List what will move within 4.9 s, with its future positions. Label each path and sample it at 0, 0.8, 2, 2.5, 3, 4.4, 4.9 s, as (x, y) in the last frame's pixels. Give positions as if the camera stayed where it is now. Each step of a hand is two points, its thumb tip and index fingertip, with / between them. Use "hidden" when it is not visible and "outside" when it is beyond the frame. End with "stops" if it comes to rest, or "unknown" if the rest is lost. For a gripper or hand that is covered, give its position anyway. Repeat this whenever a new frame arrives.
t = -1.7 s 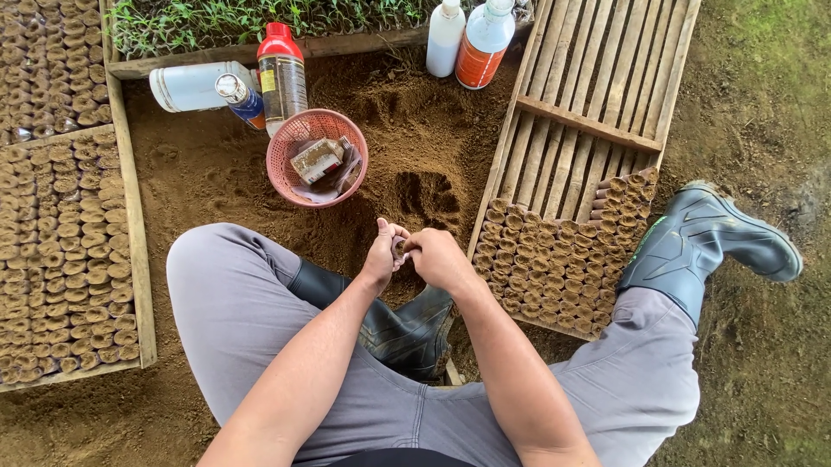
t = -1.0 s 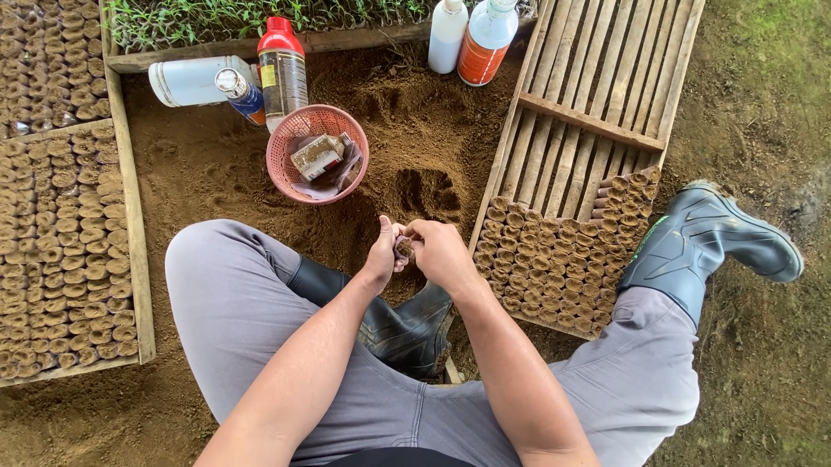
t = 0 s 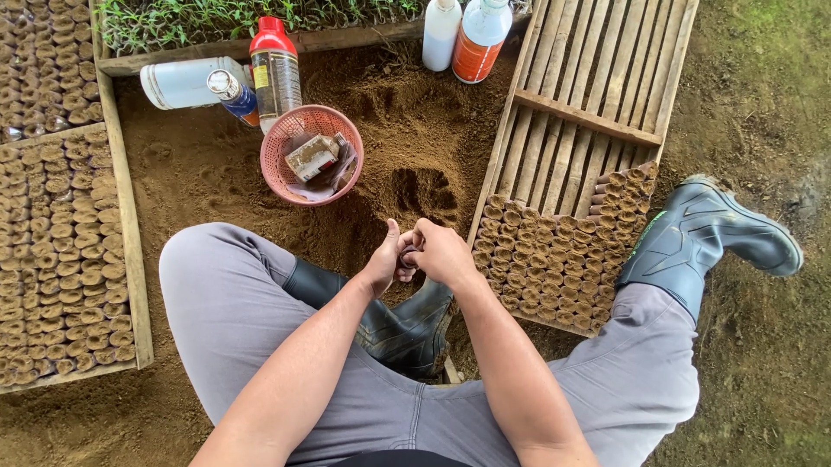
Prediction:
small soil-filled plastic seedling tube: (408, 256) (410, 256) (402, 239) (401, 236) (403, 241) stops
left hand: (388, 218)/(423, 248) (387, 220)/(425, 248) (425, 245)/(420, 231) (424, 243)/(417, 225) (422, 252)/(417, 227) (434, 246)/(425, 229) (432, 252)/(424, 230)
right hand: (408, 260)/(418, 247) (406, 259)/(419, 246) (445, 215)/(435, 208) (416, 232)/(415, 226) (415, 238)/(401, 234) (436, 224)/(427, 223) (427, 241)/(419, 240)

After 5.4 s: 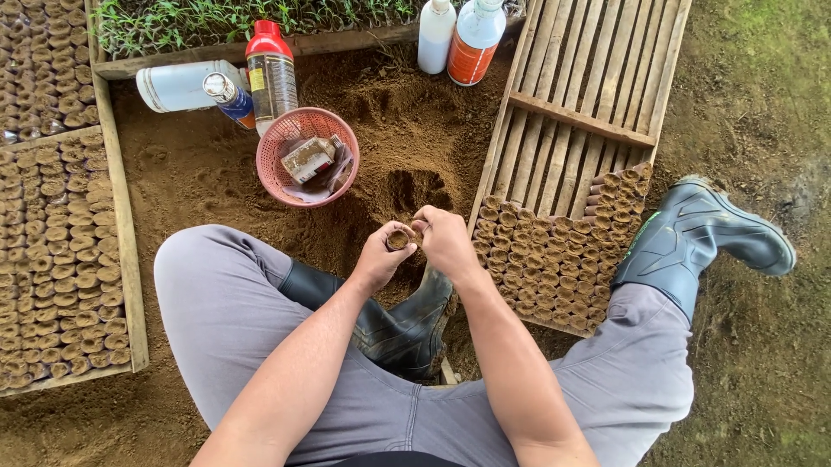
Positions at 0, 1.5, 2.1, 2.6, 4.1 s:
right hand: (413, 223)/(412, 227) (401, 244)/(402, 225) stops

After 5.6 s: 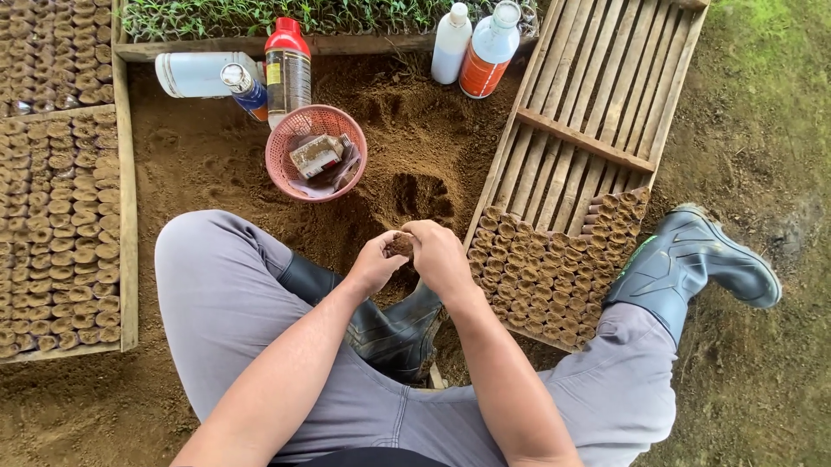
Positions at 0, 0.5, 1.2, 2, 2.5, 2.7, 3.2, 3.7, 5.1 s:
right hand: (413, 236)/(402, 230) (397, 246)/(408, 226) (407, 242)/(415, 228) (403, 247)/(414, 227) (406, 241)/(412, 226) (407, 239)/(413, 225) (398, 255)/(409, 224) (397, 250)/(406, 223) (407, 253)/(410, 226)

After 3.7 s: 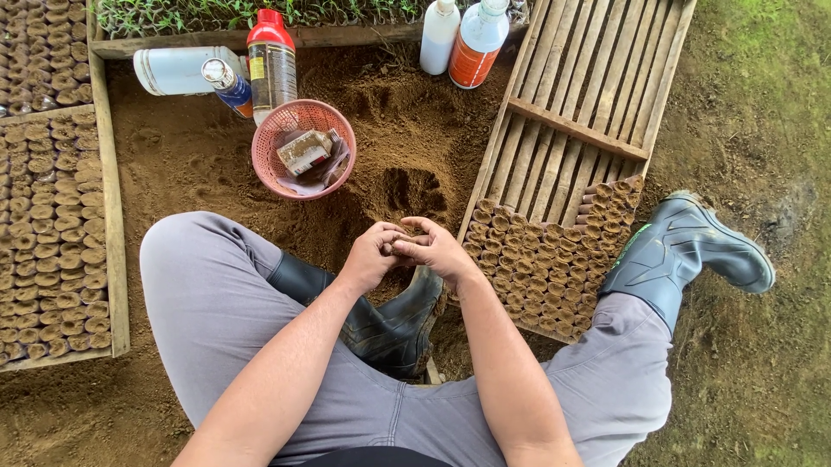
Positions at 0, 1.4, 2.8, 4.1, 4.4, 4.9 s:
small soil-filled plastic seedling tube: (395, 245) (395, 243) (526, 217) (606, 180) stops
left hand: (413, 260)/(412, 241) (413, 256)/(408, 234) (510, 200)/(505, 176) (596, 195)/(601, 179) (595, 195)/(598, 179) (579, 152)/(583, 151)
right hand: (391, 245)/(399, 218) (402, 248)/(404, 221) (536, 219)/(535, 194) (613, 176)/(607, 169) (616, 177)/(610, 169) (627, 137)/(620, 129)

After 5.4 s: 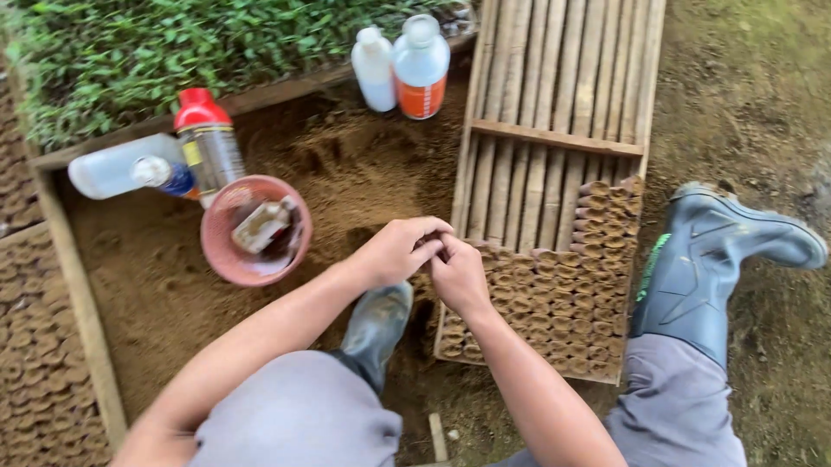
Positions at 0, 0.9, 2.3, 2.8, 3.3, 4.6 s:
small translucent plastic seedling sleeve: hidden (289, 223) (343, 251) (352, 248) (350, 248) (344, 228)
left hand: (439, 245)/(450, 235) (290, 228)/(282, 236) (342, 254)/(348, 244) (354, 253)/(347, 246) (348, 245)/(339, 248) (339, 235)/(344, 229)
right hand: (430, 244)/(425, 253) (315, 252)/(308, 245) (344, 253)/(346, 251) (359, 254)/(363, 252) (350, 254)/(356, 254) (377, 246)/(374, 228)

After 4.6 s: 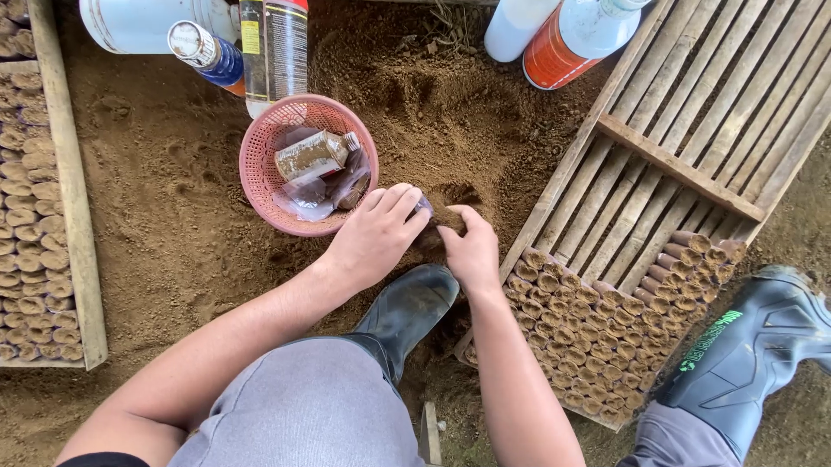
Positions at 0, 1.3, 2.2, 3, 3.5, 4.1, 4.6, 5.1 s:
small translucent plastic seedling sleeve: (423, 211) (438, 220) (423, 229) (431, 239) (435, 240) (409, 220) (414, 223) (418, 228)
left hand: (416, 218)/(423, 212) (423, 238)/(432, 227) (397, 191)/(442, 197) (420, 205)/(452, 236) (434, 202)/(462, 239) (385, 175)/(429, 207) (401, 186)/(432, 209) (409, 195)/(438, 215)
right hand: (440, 230)/(443, 209) (453, 227)/(442, 209) (435, 236)/(429, 213) (446, 239)/(450, 235) (429, 250)/(451, 239) (434, 228)/(451, 198) (445, 240)/(439, 231) (434, 240)/(421, 226)

